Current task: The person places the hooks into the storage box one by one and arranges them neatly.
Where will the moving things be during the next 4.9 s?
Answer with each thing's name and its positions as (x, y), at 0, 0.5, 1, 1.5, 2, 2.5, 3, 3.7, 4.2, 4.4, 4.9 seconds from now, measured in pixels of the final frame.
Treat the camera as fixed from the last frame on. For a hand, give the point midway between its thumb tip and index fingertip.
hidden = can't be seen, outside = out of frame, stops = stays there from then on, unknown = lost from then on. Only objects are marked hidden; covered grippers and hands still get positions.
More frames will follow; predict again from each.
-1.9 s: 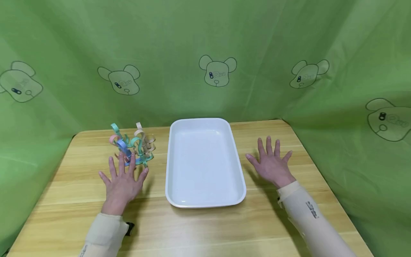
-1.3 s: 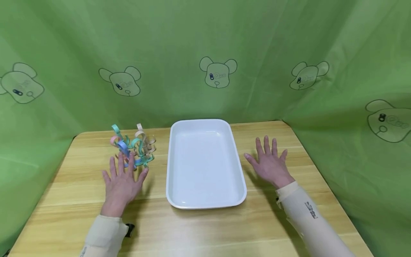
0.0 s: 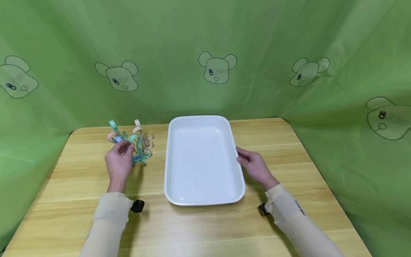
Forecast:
green plastic hook: (139, 148) (139, 149) (141, 148) (145, 145) (149, 139) (167, 136) (182, 131) (187, 133) stops
left hand: (143, 142) (144, 143) (145, 143) (147, 141) (151, 133) (169, 126) (186, 124) (194, 125) stops

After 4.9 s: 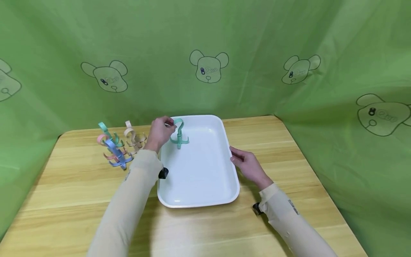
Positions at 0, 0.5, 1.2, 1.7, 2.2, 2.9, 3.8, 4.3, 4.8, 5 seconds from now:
blue plastic hook: (117, 153) (117, 153) (117, 153) (117, 153) (117, 153) (122, 156) (121, 156) (122, 156) (129, 151) (133, 147)
left hand: (185, 125) (181, 124) (159, 128) (127, 137) (122, 139) (124, 140) (125, 142) (125, 141) (129, 135) (133, 130)

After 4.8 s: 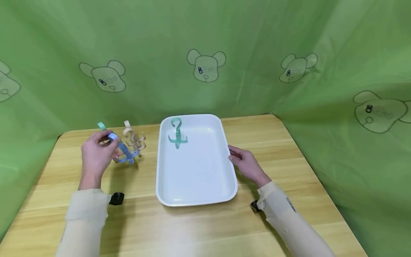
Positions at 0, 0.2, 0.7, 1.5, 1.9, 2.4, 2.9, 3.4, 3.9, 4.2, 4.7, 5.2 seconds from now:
blue plastic hook: (123, 148) (126, 144) (141, 131) (175, 130) (189, 129) (200, 129) stops
left hand: (127, 134) (132, 129) (146, 117) (185, 114) (201, 114) (212, 115) (215, 117) (213, 118) (211, 117) (208, 117) (192, 120) (169, 127)

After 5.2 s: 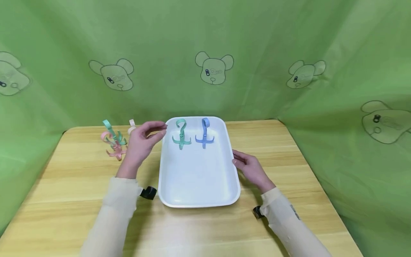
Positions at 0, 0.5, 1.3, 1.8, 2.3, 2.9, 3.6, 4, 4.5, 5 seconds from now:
pink plastic hook: (114, 146) (114, 146) (114, 146) (114, 146) (113, 144) (113, 145) (113, 146) (110, 142) (122, 137) (144, 134)
left hand: (175, 128) (142, 133) (109, 139) (114, 133) (116, 135) (116, 137) (113, 138) (111, 133) (122, 127) (147, 122)

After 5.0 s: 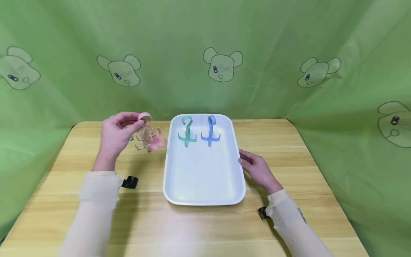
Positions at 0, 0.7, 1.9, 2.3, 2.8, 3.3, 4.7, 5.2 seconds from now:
pink plastic hook: (150, 132) (176, 134) (188, 147) stops
left hand: (153, 119) (180, 122) (194, 137) (195, 138) (194, 140) (187, 137) (140, 125) (146, 126)

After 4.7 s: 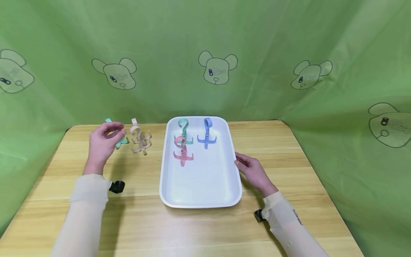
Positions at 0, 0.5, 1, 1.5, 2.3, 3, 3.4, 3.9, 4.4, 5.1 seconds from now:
beige plastic hook: (139, 141) (139, 141) (140, 141) (139, 141) (138, 144) (140, 138) (152, 142) (177, 151) (199, 146) (209, 145)
left hand: (136, 128) (142, 128) (146, 130) (145, 132) (143, 133) (144, 128) (156, 130) (182, 138) (204, 136) (219, 135)

